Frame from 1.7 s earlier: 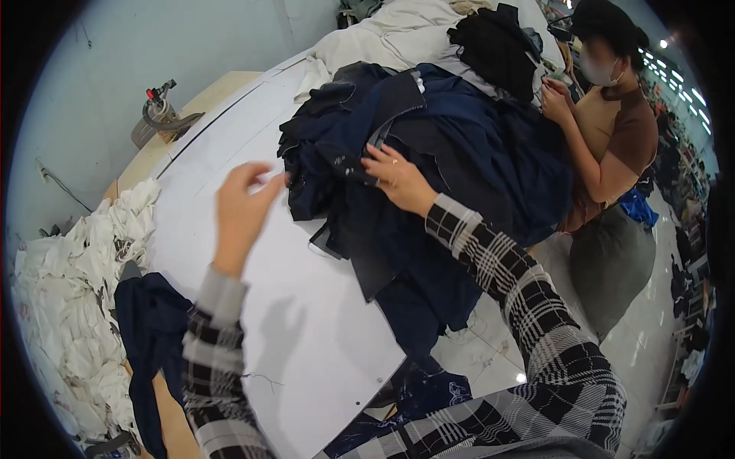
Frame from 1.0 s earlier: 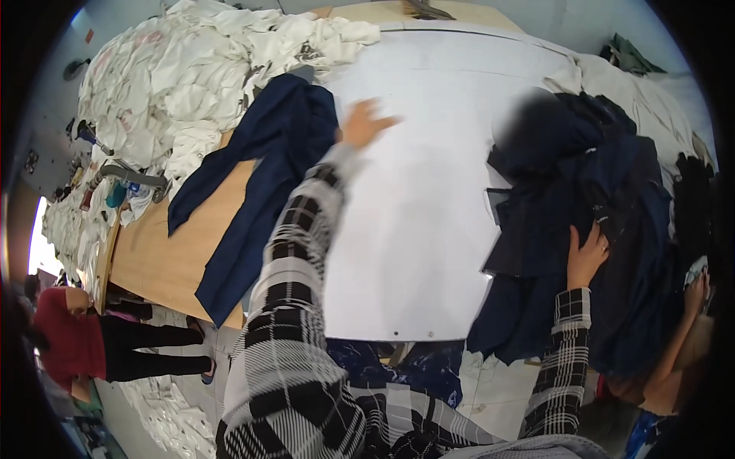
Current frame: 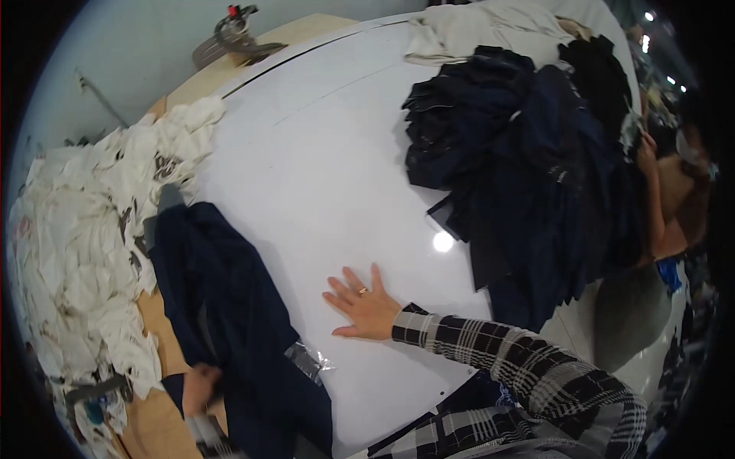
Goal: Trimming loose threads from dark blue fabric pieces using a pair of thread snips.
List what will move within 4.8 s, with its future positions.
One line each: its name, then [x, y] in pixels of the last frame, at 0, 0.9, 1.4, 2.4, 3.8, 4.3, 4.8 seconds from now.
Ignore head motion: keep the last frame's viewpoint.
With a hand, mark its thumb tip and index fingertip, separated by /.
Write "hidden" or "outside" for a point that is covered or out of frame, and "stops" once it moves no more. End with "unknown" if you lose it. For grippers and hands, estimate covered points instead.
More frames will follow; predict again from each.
navy garment with grey patches: [235, 327] [273, 280] [265, 413] stops
navy garment with charcoal facing: [557, 143] [557, 143] [557, 143] [532, 120] outside outside [416, 393]
left hand: [219, 372]/[212, 373] [254, 245]/[240, 235] [483, 186]/[484, 150] [445, 92]/[439, 100] unknown
right hand: [337, 332]/[328, 292] [392, 305]/[384, 288] [478, 297]/[485, 277] [491, 292]/[500, 270] [515, 376]/[514, 365] [470, 130]/[464, 138] [525, 270]/[519, 242]

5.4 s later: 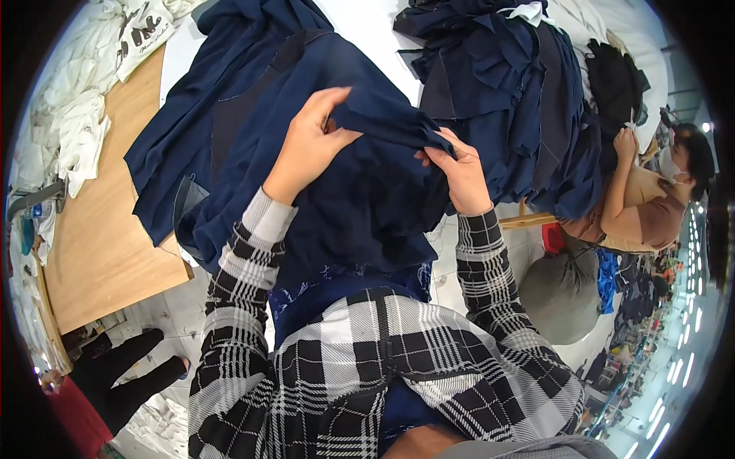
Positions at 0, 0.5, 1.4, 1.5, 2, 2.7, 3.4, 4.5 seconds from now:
thread snips with red grip: hidden hidden [375, 149] [371, 153] [356, 168] [346, 128] [405, 183] [402, 183]
navy garment with charcoal facing: [333, 172] [349, 178] [328, 127] [324, 130] [320, 133] [348, 135] [326, 146] [328, 151]
left hand: [359, 132]/[351, 99] [373, 127]/[373, 102] [410, 171]/[406, 166] [403, 169]/[399, 169] [395, 144]/[392, 161] [364, 164]/[355, 115] [416, 196]/[405, 174] [413, 190]/[413, 180]
right hand: [428, 145]/[421, 137] [413, 158]/[405, 159] [425, 169]/[419, 166] [413, 173]/[408, 169] [418, 174]/[409, 165] [426, 166]/[418, 159] [434, 165]/[422, 161] [437, 169]/[427, 166]

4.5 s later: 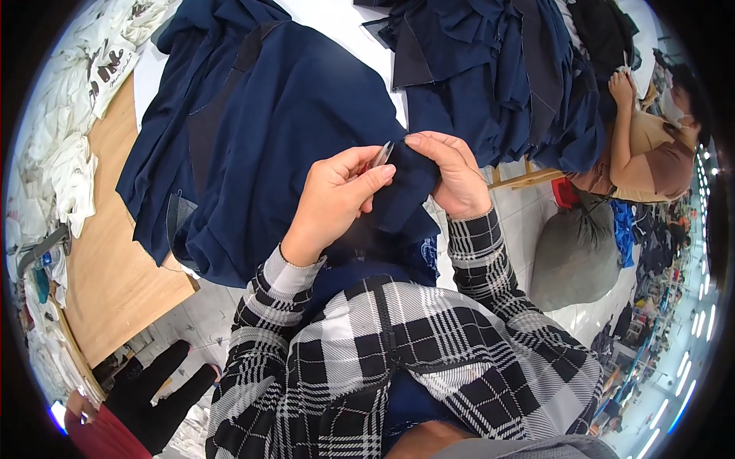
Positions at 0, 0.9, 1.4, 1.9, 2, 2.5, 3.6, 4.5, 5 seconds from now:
thread snips with red grip: [378, 162] [382, 160] [378, 153] [367, 153] [373, 146] [352, 148] [376, 180] stops
left hand: [391, 168]/[392, 156] [392, 169]/[393, 158] [383, 158]/[387, 149] [396, 148]/[382, 133] [394, 141]/[386, 136] [383, 137]/[385, 142] [395, 154]/[398, 161] stops

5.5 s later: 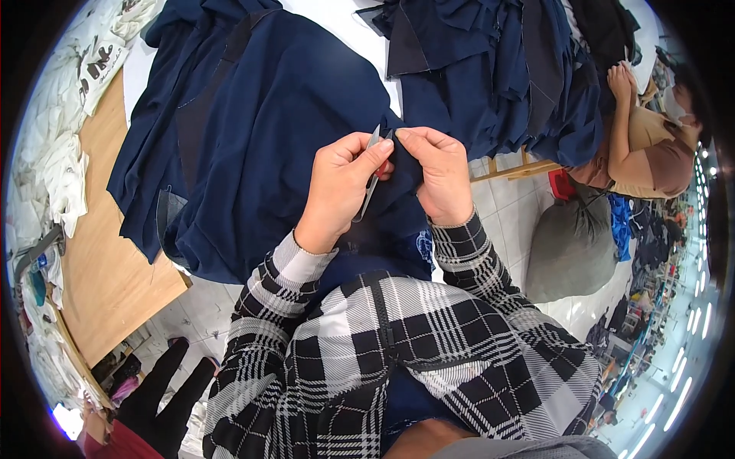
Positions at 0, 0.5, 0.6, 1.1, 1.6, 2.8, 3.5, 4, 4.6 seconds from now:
thread snips with red grip: [373, 170] [377, 165] [374, 164] [370, 142] [370, 138] [341, 140] [332, 128] [343, 137] [346, 138]
left hand: [389, 142]/[394, 152] [387, 133]/[394, 142] [388, 134]/[393, 144] [388, 142]/[390, 147] [383, 140]/[384, 153] [375, 136]/[374, 142] [371, 137]/[372, 127] [376, 139]/[380, 129] [375, 131]/[376, 137]
right hand: [403, 134]/[393, 133] [405, 129]/[397, 126] [405, 128]/[396, 127] [407, 126]/[396, 126] [404, 129]/[393, 128] [408, 127]/[398, 126] [404, 131]/[393, 128] [402, 124]/[394, 115] [378, 142]/[379, 135]

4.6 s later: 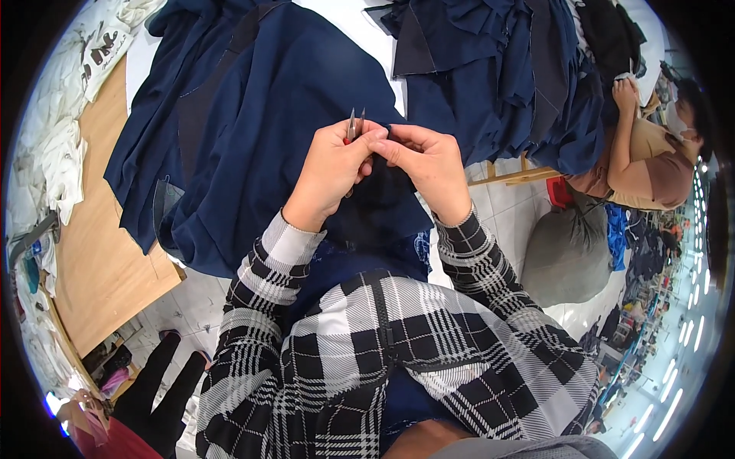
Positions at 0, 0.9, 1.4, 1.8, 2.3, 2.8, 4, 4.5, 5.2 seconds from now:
thread snips with red grip: [353, 134] [346, 136] [340, 127] [340, 138] [336, 135] [343, 137] [370, 150] [371, 149] [324, 122]
left hand: [382, 128]/[383, 135] [374, 145]/[372, 146] [378, 140]/[374, 131] [376, 138]/[372, 141] [371, 135]/[369, 136] [379, 140]/[375, 132] [391, 161]/[374, 145] [394, 157]/[384, 151] [372, 137]/[367, 119]
right hand: [385, 140]/[385, 134] [390, 148]/[385, 150] [394, 142]/[387, 140] [395, 137]/[387, 140] [393, 146]/[386, 145] [397, 147]/[387, 141] [400, 137]/[393, 128] unknown

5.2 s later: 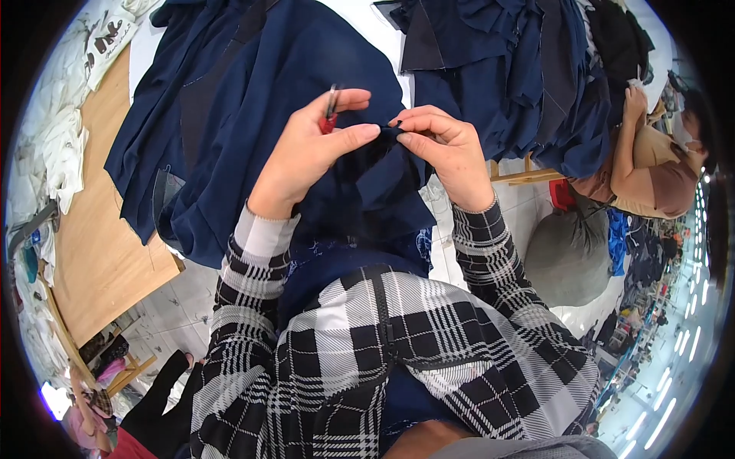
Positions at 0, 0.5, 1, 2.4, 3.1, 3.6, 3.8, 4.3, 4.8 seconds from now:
thread snips with red grip: [330, 114] [344, 122] [346, 126] [354, 122] [334, 124] [341, 118] [337, 113] [363, 129] [373, 134]
left hand: [379, 130]/[373, 112] [387, 131]/[381, 128] [378, 139]/[373, 139] [385, 117]/[386, 127] [362, 109]/[367, 124] [370, 99]/[374, 112] [366, 92]/[370, 104] [379, 145]/[376, 116] [379, 145]/[365, 128]
right hand: [404, 136]/[398, 129] [398, 137]/[397, 132] [398, 143]/[398, 142] [397, 142]/[393, 135] [406, 136]/[397, 132] [390, 144]/[384, 145] [390, 136]/[382, 142] [415, 104]/[404, 113] [406, 105]/[401, 109]

